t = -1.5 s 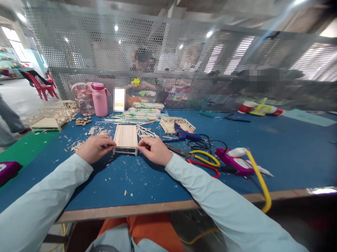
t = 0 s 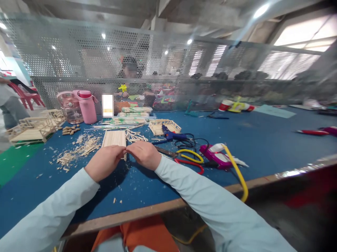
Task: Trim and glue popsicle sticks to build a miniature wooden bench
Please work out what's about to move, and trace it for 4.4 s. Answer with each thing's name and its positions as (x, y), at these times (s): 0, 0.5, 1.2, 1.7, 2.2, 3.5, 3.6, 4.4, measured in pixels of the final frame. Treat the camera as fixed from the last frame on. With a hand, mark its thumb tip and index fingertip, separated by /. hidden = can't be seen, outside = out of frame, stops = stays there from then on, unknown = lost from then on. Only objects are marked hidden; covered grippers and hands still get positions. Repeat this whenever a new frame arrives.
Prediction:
thin wooden stick: (125, 149) (123, 144) (130, 148) (142, 163) hidden (119, 142) (118, 142) (123, 141)
blue-handled cutting pliers: (161, 142) (161, 142) (144, 121) (142, 128) (140, 133) (131, 146) (130, 146) (149, 144)
left hand: (124, 151)/(125, 155) (120, 146)/(122, 147) (126, 149)/(131, 155) (137, 161)/(140, 170) unknown
right hand: (128, 151)/(126, 152) (169, 134)/(172, 139) (158, 126)/(159, 133) (142, 147)/(140, 135) (149, 149)/(136, 129) (141, 155)/(136, 141) (139, 155)/(134, 142) (155, 152)/(154, 133)

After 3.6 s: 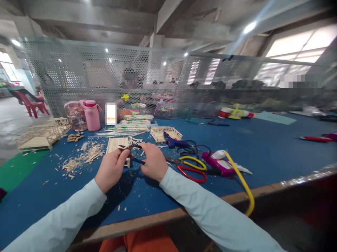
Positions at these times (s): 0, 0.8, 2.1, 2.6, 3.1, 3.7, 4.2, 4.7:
thin wooden stick: (123, 148) (127, 148) (128, 152) (131, 155) (131, 156) (127, 151) (126, 149) (129, 151)
blue-handled cutting pliers: (134, 152) (151, 151) hidden hidden (152, 151) stops
red and yellow scissors: (185, 165) (185, 165) (185, 165) (185, 165) (182, 165) (150, 163) (136, 165) (138, 165)
left hand: (127, 149)/(128, 159) (122, 154)/(128, 144) (121, 154)/(125, 137) (125, 159)/(128, 158) (129, 160)/(132, 162) (129, 153)/(130, 153) (124, 153)/(128, 150) (124, 157)/(130, 150)
right hand: (143, 162)/(137, 149) (158, 159)/(156, 140) (138, 156)/(131, 154) (139, 147)/(138, 153) (197, 171)/(180, 160) (143, 167)/(140, 156) (134, 171)/(130, 163) (138, 168)/(129, 163)

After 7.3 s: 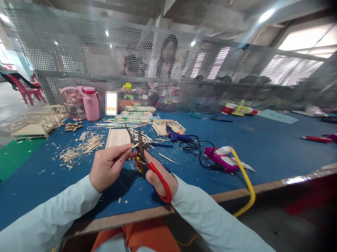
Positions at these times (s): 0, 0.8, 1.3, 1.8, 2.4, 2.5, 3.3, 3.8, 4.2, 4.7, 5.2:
thin wooden stick: (134, 146) (131, 142) (133, 142) (129, 145) (125, 150) stops
red and yellow scissors: (147, 164) (151, 157) (190, 163) (196, 165) stops
left hand: (130, 152)/(135, 146) (125, 149)/(131, 143) (127, 152)/(134, 142) (124, 148)/(129, 138) (105, 140)/(105, 139) (111, 149)/(108, 139) (114, 156)/(111, 139) (114, 152)/(114, 148) (114, 151)/(115, 151) stops
right hand: (149, 176)/(131, 156) (143, 163)/(146, 153) (194, 166)/(188, 158) (133, 149)/(128, 149) (136, 147)/(134, 151) (135, 149)/(133, 152) (136, 147)/(135, 150) (134, 150)/(132, 152) (135, 151)/(135, 150) (135, 149)/(136, 151) (141, 153)/(134, 151)

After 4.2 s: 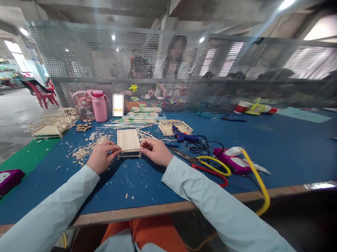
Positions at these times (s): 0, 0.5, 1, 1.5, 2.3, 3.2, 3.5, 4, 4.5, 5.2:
thin wooden stick: (130, 150) (131, 149) (131, 150) (131, 151) (131, 151) (141, 144) (144, 145) (143, 140) (151, 146) (147, 146)
blue-handled cutting pliers: (172, 146) (172, 146) (172, 146) (172, 146) (172, 146) (172, 146) (172, 146) (157, 148) (169, 131) (153, 124)
left hand: (121, 150)/(122, 150) (121, 150)/(121, 151) (121, 150)/(121, 152) (121, 150)/(122, 152) (120, 151)/(121, 150) (136, 149)/(138, 143) (145, 144)/(145, 153) (146, 137)/(145, 141) (151, 147)/(150, 154) (148, 146)/(147, 156)
right hand: (141, 150)/(140, 150) (141, 149)/(142, 151) (146, 152)/(140, 151) (142, 149)/(141, 152) (142, 149)/(141, 151) (145, 144)/(143, 143) (147, 146)/(143, 146) (157, 161)/(166, 159) (172, 132)/(175, 138) (152, 148)/(143, 137)

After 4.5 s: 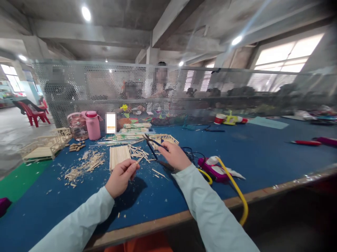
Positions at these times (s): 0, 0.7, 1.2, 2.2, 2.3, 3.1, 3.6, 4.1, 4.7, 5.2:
thin wooden stick: (138, 161) (135, 162) (124, 151) (123, 153) (125, 156) (124, 149) (122, 150) (123, 152) stops
blue-handled cutting pliers: (155, 146) (138, 143) (142, 147) (133, 156) (133, 156) (139, 150) (132, 154) (131, 155) (131, 156) (133, 158)
left hand: (138, 163)/(139, 169) (136, 162)/(135, 171) (124, 151)/(126, 155) (125, 156)/(128, 162) (127, 158)/(128, 163) (120, 152)/(127, 152) (122, 153)/(125, 154) (122, 154)/(125, 154) stops
right hand: (157, 147)/(161, 153) (139, 163)/(131, 153) (148, 160)/(137, 142) (143, 168)/(132, 153) (142, 168)/(131, 153) (141, 162)/(133, 147) (140, 168)/(131, 146) (140, 169)/(129, 147) (140, 169)/(130, 150) (142, 168)/(128, 158)

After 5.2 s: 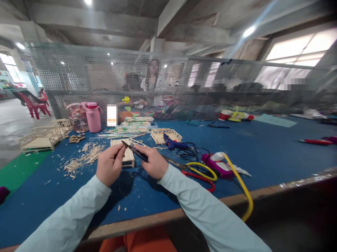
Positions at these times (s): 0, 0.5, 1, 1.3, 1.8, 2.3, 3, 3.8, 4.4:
blue-handled cutting pliers: (135, 151) (136, 153) (148, 148) (150, 159) stops
red and yellow scissors: (192, 172) (192, 172) (192, 172) (192, 172) (186, 170) (141, 151) (138, 161) (138, 161) (141, 162)
right hand: (144, 162)/(130, 151) (145, 168)/(129, 162) (147, 155)/(145, 145) (158, 146)/(157, 139) (192, 175)/(184, 162) (135, 154)/(135, 151) (138, 169)/(128, 160) (138, 169)/(128, 159) (140, 171)/(128, 157)

